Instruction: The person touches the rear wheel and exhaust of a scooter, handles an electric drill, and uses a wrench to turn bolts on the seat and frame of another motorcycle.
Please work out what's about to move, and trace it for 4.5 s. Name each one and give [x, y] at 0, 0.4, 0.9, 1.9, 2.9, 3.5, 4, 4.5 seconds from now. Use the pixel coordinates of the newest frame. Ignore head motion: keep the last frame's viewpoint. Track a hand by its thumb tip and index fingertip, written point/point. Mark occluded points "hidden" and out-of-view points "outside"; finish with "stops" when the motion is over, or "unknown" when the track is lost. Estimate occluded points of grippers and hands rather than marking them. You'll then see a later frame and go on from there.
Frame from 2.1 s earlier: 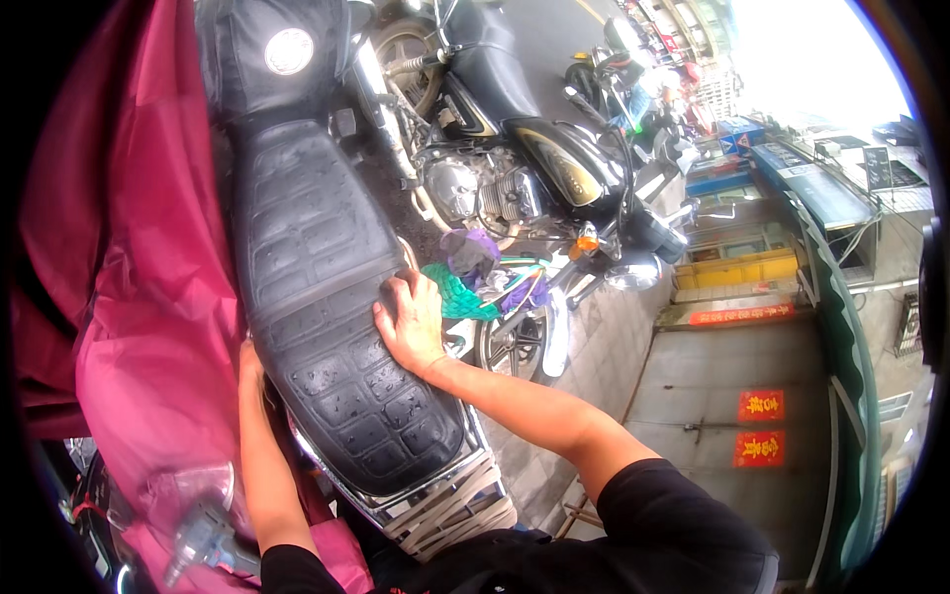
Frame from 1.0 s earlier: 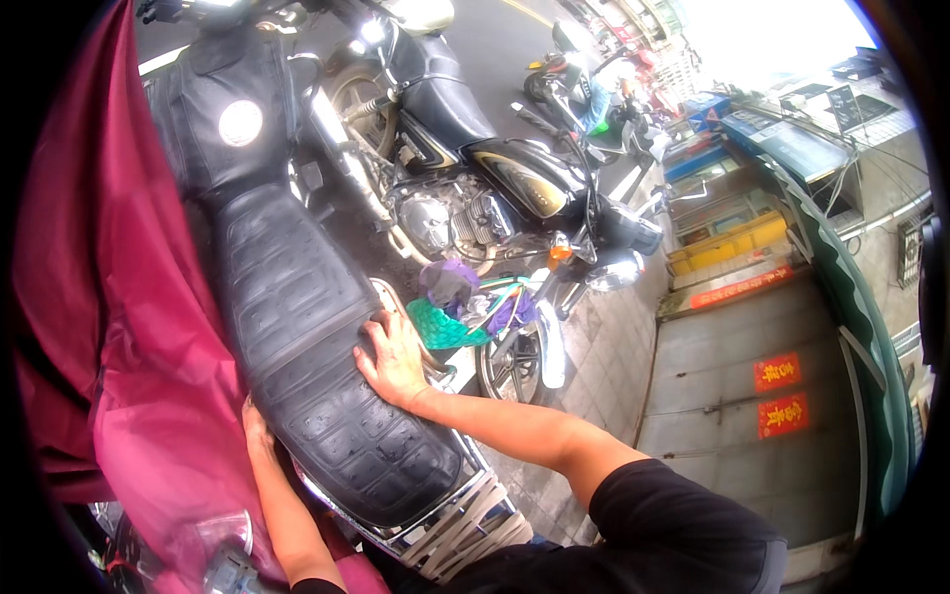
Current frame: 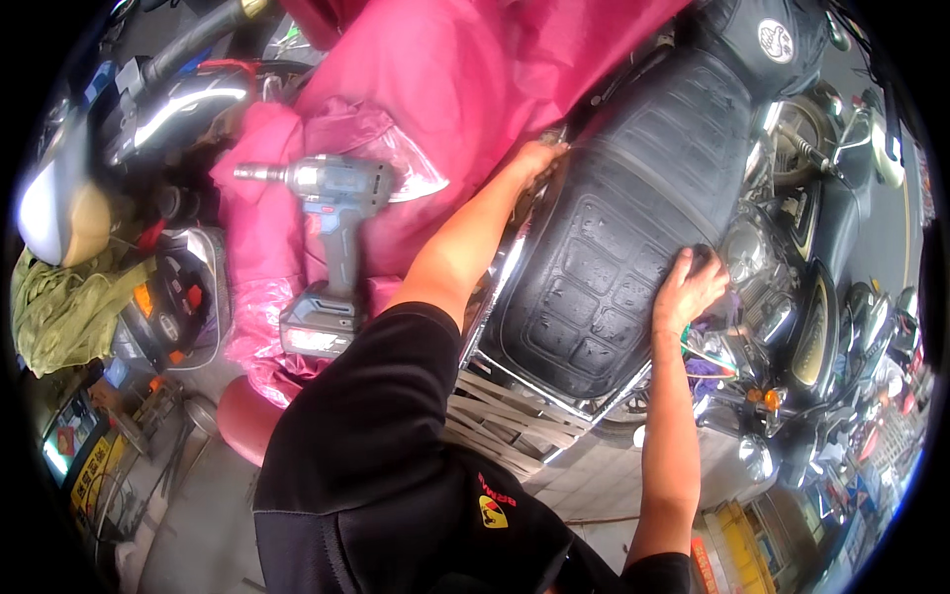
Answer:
silver ring wrench: hidden hidden [551, 190] [637, 144] [647, 145] [649, 137] [681, 151] [689, 148]
left hand: [561, 145]/[561, 155] [534, 116]/[537, 127] [514, 88]/[550, 106] [543, 147]/[552, 153] [565, 156]/[565, 151] [542, 147]/[549, 150] [568, 158]/[571, 145] [576, 161]/[579, 159]
right hand: [688, 251]/[709, 249] [683, 252]/[704, 249] [544, 248]/[569, 204] [647, 191]/[656, 174] [656, 174]/[673, 169] [659, 165]/[673, 164] [671, 166]/[684, 172] [672, 161]/[688, 169]

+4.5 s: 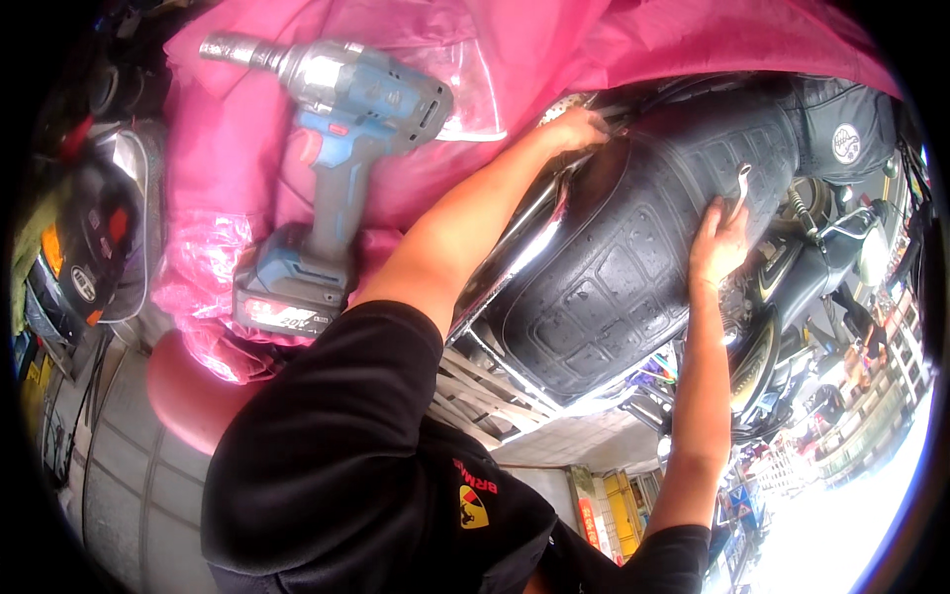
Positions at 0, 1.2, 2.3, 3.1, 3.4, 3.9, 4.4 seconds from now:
silver ring wrench: [739, 193] [735, 193] [733, 200] [710, 177] stops
left hand: [607, 139]/[608, 137] [600, 137]/[598, 135] [613, 142]/[601, 148] [582, 122]/[580, 124] [578, 129]/[585, 127] [575, 117]/[575, 119] [589, 134]/[588, 131]
right hand: [719, 197]/[728, 209] [715, 202]/[725, 207] [716, 221]/[725, 209] [704, 205]/[717, 208] stops

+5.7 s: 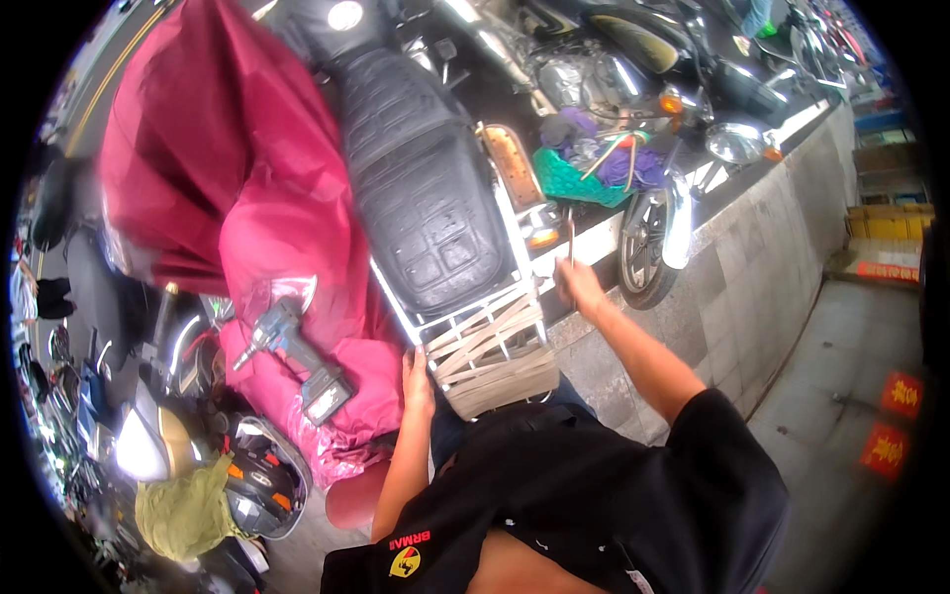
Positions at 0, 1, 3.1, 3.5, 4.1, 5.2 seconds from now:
silver ring wrench: [572, 242] [694, 173] hidden hidden [779, 78] [725, 406]
black motorcycle with gold-striped tank: [609, 52] [609, 52] [618, 90] [659, 86] [653, 73] [574, 27]
left hand: [416, 348]/[419, 343] [417, 364]/[419, 362] outside [710, 18]/[689, 6] [716, 24]/[688, 7] [715, 31]/[686, 6]
right hand: [558, 258]/[556, 270] [687, 185]/[684, 189] unknown

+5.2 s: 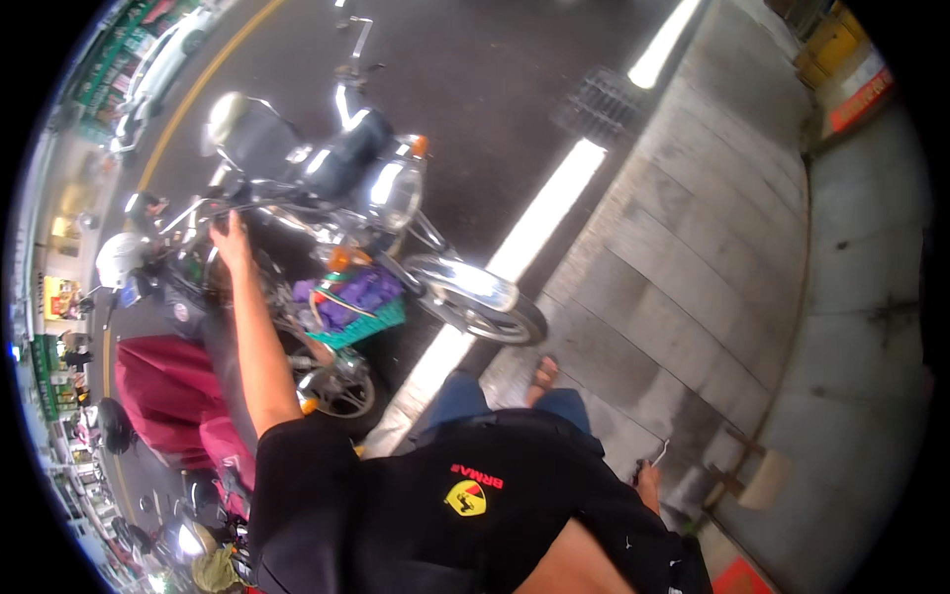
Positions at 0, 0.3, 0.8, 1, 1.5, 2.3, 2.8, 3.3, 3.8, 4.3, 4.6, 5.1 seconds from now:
silver ring wrench: [658, 457] [701, 389] [711, 235] [706, 180] [681, 79] outside [293, 93] [284, 110] hidden hidden hidden hidden
black motorcycle with gold-striped tank: [289, 200] [303, 191] [302, 194] [302, 194] [302, 194] [311, 173] [312, 169] [336, 197] [335, 190] [337, 193] [337, 202] [339, 204]
left hand: [234, 211]/[218, 215] [262, 217]/[251, 221] [402, 97]/[391, 97] [441, 67]/[429, 70] [402, 96]/[398, 117] [357, 97]/[360, 93] [368, 93]/[374, 94] [392, 92]/[400, 97] [380, 93]/[386, 93] [381, 88]/[389, 90] [376, 92]/[384, 95] [362, 96]/[371, 96]
right hand: [646, 459]/[638, 463] [688, 393]/[682, 396] [723, 292]/[720, 297] [733, 238]/[731, 242] [676, 90]/[676, 93] [454, 10]/[457, 12] [293, 98]/[296, 99] [279, 114]/[286, 121] [281, 113]/[289, 115] [279, 114]/[286, 114] [284, 118]/[287, 118] [273, 121]/[277, 128]

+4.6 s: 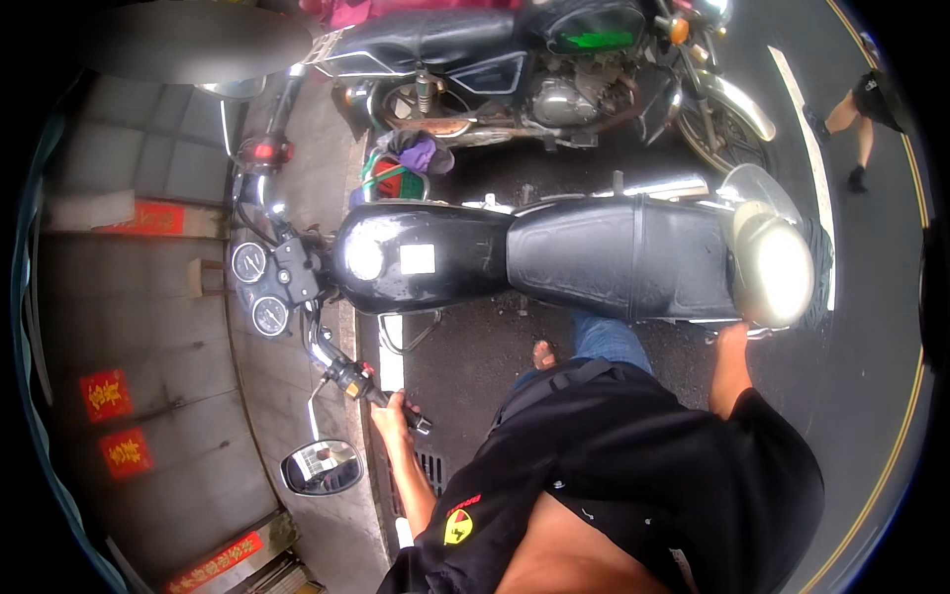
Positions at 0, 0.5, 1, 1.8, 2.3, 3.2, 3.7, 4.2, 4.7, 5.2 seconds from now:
black motorcycle with gold-striped tank: [508, 255] [514, 255] [493, 255] [491, 272] [528, 269] [452, 297] [454, 288] stops
left hand: [397, 397]/[387, 395] [397, 384]/[390, 388] [383, 393]/[392, 390] [424, 362]/[427, 364] [448, 332]/[452, 339] [381, 350]/[388, 351] [386, 344]/[391, 347] [386, 345]/[390, 352] [389, 345]/[395, 349] [392, 349]/[397, 355]
right hand: [722, 316]/[726, 319] [733, 301]/[723, 295] [725, 298]/[712, 297] [734, 319]/[722, 320] [754, 316]/[743, 320] [714, 264]/[706, 272] [711, 285]/[703, 292] [703, 278]/[694, 287] [730, 292]/[707, 282] [750, 285]/[726, 273]

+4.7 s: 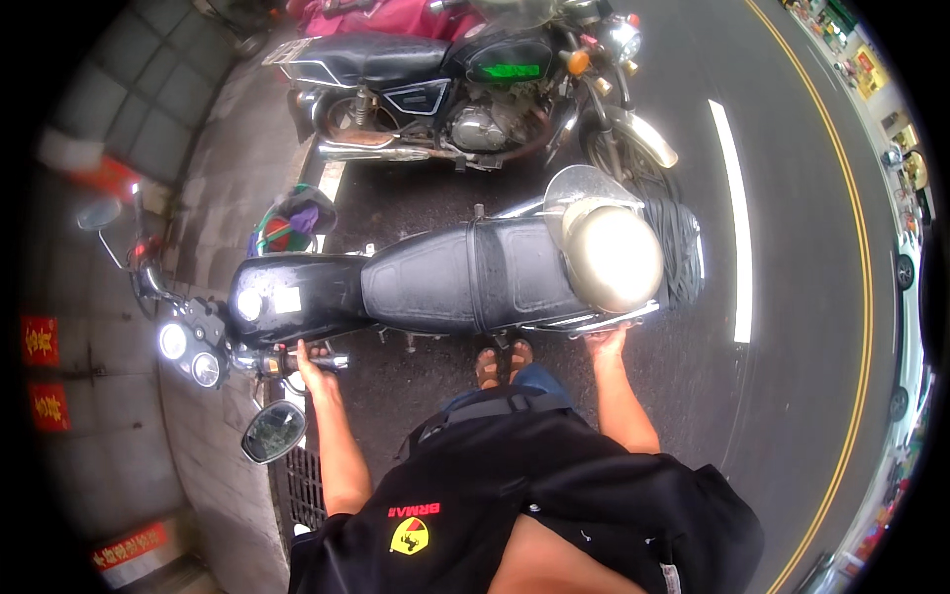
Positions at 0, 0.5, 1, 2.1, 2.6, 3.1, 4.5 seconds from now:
silver ring wrench: hidden hidden hidden [601, 393] [592, 472] [536, 442] [198, 322]
black motorcycle with gold-striped tank: [365, 294] [364, 293] [376, 280] [373, 311] [367, 301] [391, 306] [391, 306]
left hand: [300, 339]/[306, 344] [303, 343]/[308, 349] [299, 347]/[302, 351] [305, 359]/[308, 360] [304, 351]/[312, 357] [350, 425]/[349, 409] [160, 361]/[165, 359]
right hand: [631, 320]/[608, 308] [650, 314]/[627, 301] [623, 292]/[617, 298] [624, 368]/[616, 367] [581, 465]/[578, 469] [525, 457]/[530, 460] [194, 330]/[203, 327]

